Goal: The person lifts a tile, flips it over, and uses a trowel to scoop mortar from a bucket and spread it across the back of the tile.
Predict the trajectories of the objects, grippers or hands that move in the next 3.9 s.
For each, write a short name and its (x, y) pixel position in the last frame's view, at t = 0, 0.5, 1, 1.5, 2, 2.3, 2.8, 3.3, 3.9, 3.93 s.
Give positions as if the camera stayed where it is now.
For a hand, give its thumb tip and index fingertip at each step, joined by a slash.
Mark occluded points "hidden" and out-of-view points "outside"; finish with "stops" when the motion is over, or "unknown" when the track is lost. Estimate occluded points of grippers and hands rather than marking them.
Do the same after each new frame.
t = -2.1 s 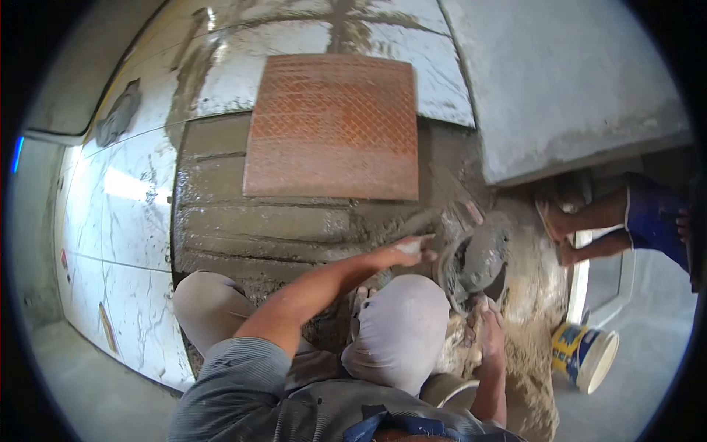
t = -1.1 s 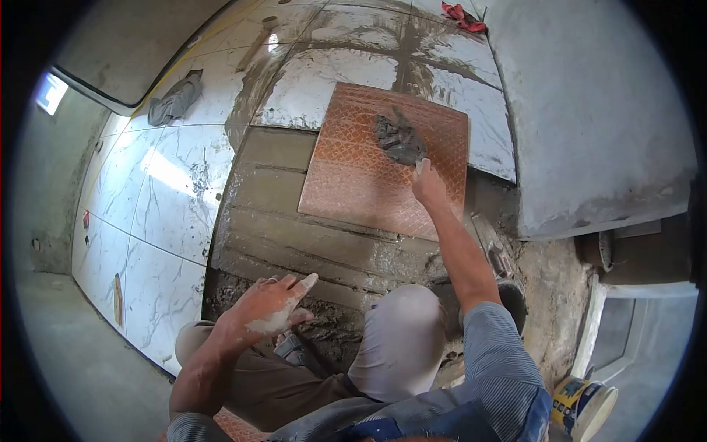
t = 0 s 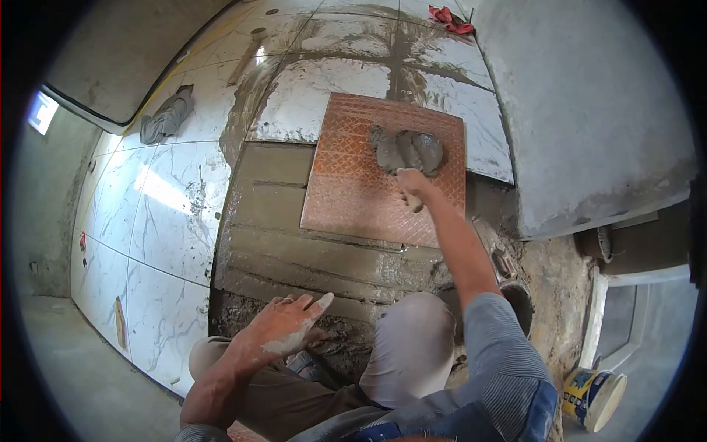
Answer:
metal trowel with wooden handle: (402, 160) (423, 167) (445, 161) (435, 156) (439, 160) (447, 149) (422, 150) (410, 136) (422, 140) (420, 140)
left hand: (324, 333)/(326, 293) (335, 334)/(335, 294) (330, 326)/(331, 288) (318, 323)/(315, 285) (323, 324)/(323, 286) (324, 321)/(320, 284) (330, 317)/(327, 281) (329, 313)/(325, 276) (324, 324)/(323, 284) (325, 323)/(324, 283)
right hand: (398, 167)/(398, 179) (432, 187)/(434, 188) (437, 182)/(440, 186) (436, 169)/(440, 169) (438, 176)/(442, 180) (444, 159)/(449, 160) (429, 158)/(424, 170) (416, 145)/(417, 147) (421, 153)/(423, 158) (418, 150)/(418, 159)

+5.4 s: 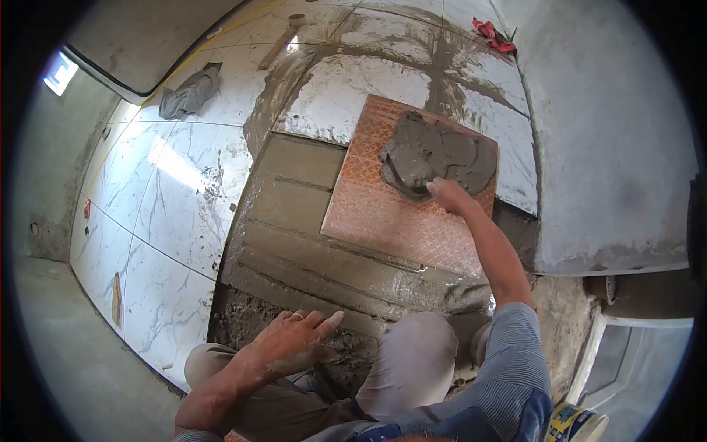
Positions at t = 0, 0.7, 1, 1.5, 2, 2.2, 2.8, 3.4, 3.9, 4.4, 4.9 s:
metal trowel with wooden handle: (420, 175) (413, 141) (426, 146) (386, 132) (410, 183) (405, 164) (401, 161) (447, 179) (477, 191) (437, 151) (478, 194)
left hand: (331, 351)/(338, 310) (341, 343)/(345, 304) (342, 347)/(348, 307) (342, 347)/(347, 307) (331, 347)/(337, 308) (333, 346)/(340, 305) (334, 350)/(340, 308) (337, 357)/(347, 315) (340, 356)/(348, 315) (352, 352)/(357, 312) (351, 353)/(356, 312)
right hand: (428, 182)/(435, 186) (420, 144)/(426, 148) (424, 154)/(428, 156) (387, 129)/(387, 141) (421, 182)/(427, 188) (419, 168)/(426, 167) (413, 163)/(421, 167) (451, 188)/(456, 192) (475, 197)/(479, 205) (440, 150)/(435, 161) (481, 199)/(478, 208)

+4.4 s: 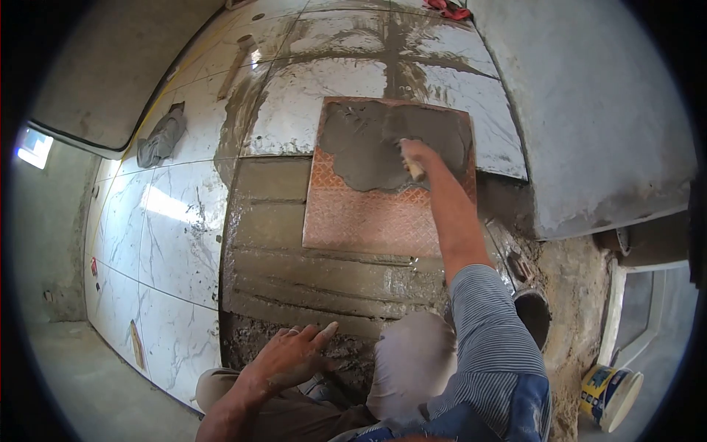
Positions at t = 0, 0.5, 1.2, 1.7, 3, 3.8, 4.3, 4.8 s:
metal trowel with wooden handle: (401, 137) (455, 171) (382, 205) (423, 240) (520, 347) (509, 363) (502, 373) (508, 368)
dark mortar bucket: (528, 316) (528, 316) (528, 316) (528, 316) (527, 332) (527, 349) (523, 360) (528, 357)
right hand: (404, 135)/(402, 148) (459, 176)/(459, 185) (396, 209)/(404, 214) (432, 252)/(435, 249) (527, 369)/(526, 370) (526, 383)/(530, 373) (505, 395)/(506, 393) (512, 389)/(515, 384)

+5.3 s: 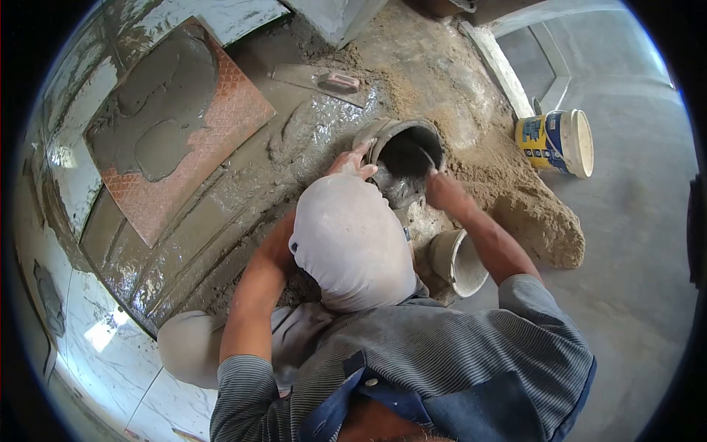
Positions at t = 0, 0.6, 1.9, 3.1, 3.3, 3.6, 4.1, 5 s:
metal trowel with wooden handle: (420, 161) (427, 170) (395, 192) (293, 106) (189, 128) (159, 148) (172, 140) (187, 149)
dark mortar bucket: (403, 158) (404, 162) (407, 157) (360, 138) stops
left hand: (371, 166)/(368, 139) (377, 171)/(377, 143) (376, 171)/(378, 143) (244, 234)/(233, 204) (219, 299)/(194, 261) (204, 336)/(176, 305) (198, 347)/(169, 315) (195, 343)/(167, 309)
right hand: (434, 182)/(436, 179) (440, 188)/(442, 184) (405, 215)/(407, 214) (326, 134)/(318, 133) (215, 140)/(217, 136) (181, 147)/(177, 131) (188, 153)/(190, 134) (198, 151)/(205, 162)

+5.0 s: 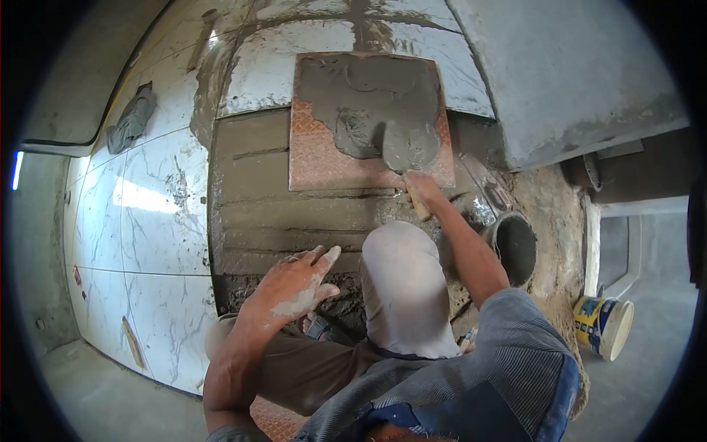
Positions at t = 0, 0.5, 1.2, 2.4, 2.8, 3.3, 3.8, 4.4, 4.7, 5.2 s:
metal trowel with wooden handle: (401, 158) (356, 146) (372, 138) (331, 129) (346, 162) (387, 152) (429, 149) (399, 130) (348, 142) (353, 174)
left hand: (336, 289)/(332, 245) (332, 285)/(331, 244) (326, 286)/(323, 247) (325, 289)/(320, 248) (334, 291)/(329, 249) (339, 292)/(338, 249) (340, 297)/(337, 252) (348, 289)/(346, 248) (350, 289)/(349, 248) (359, 290)/(360, 250)
right hand: (409, 167)/(404, 178) (369, 149)/(378, 151) (373, 147)/(371, 157) (342, 130)/(351, 136) (360, 166)/(369, 166) (395, 169)/(399, 170) (432, 160)/(435, 164) (405, 135)/(400, 147) (362, 139)/(364, 151) (369, 180)/(374, 183)

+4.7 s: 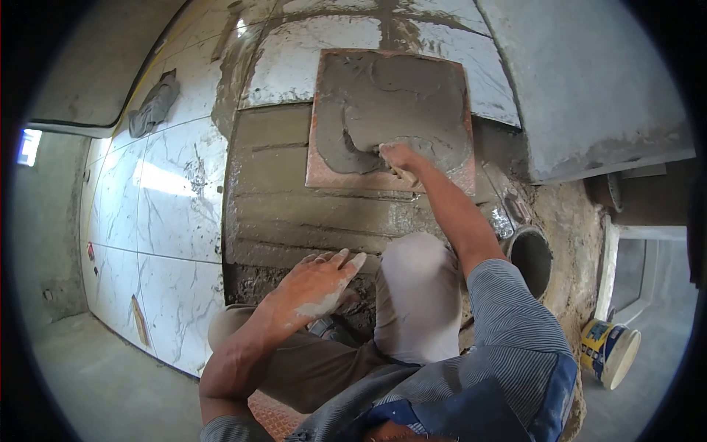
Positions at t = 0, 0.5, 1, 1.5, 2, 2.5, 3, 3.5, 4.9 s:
metal trowel with wooden handle: (368, 141) (371, 175) (403, 176) (412, 167) (404, 135) (410, 80) (440, 71) (444, 111) (549, 306)
left hand: (353, 293)/(357, 253) (362, 296)/(367, 255) (367, 294)/(371, 252) (367, 293)/(371, 252) (357, 294)/(362, 251) (354, 295)/(357, 253) (349, 292)/(352, 249) (353, 284)/(354, 241) (390, 231)/(388, 211)
right hand: (382, 140)/(384, 152) (386, 182)/(392, 185) (417, 186)/(417, 192) (420, 179)/(413, 191) (416, 146)/(423, 146) (402, 106)/(416, 97) (422, 107)/(435, 103) (443, 119)/(456, 118) (545, 307)/(541, 309)

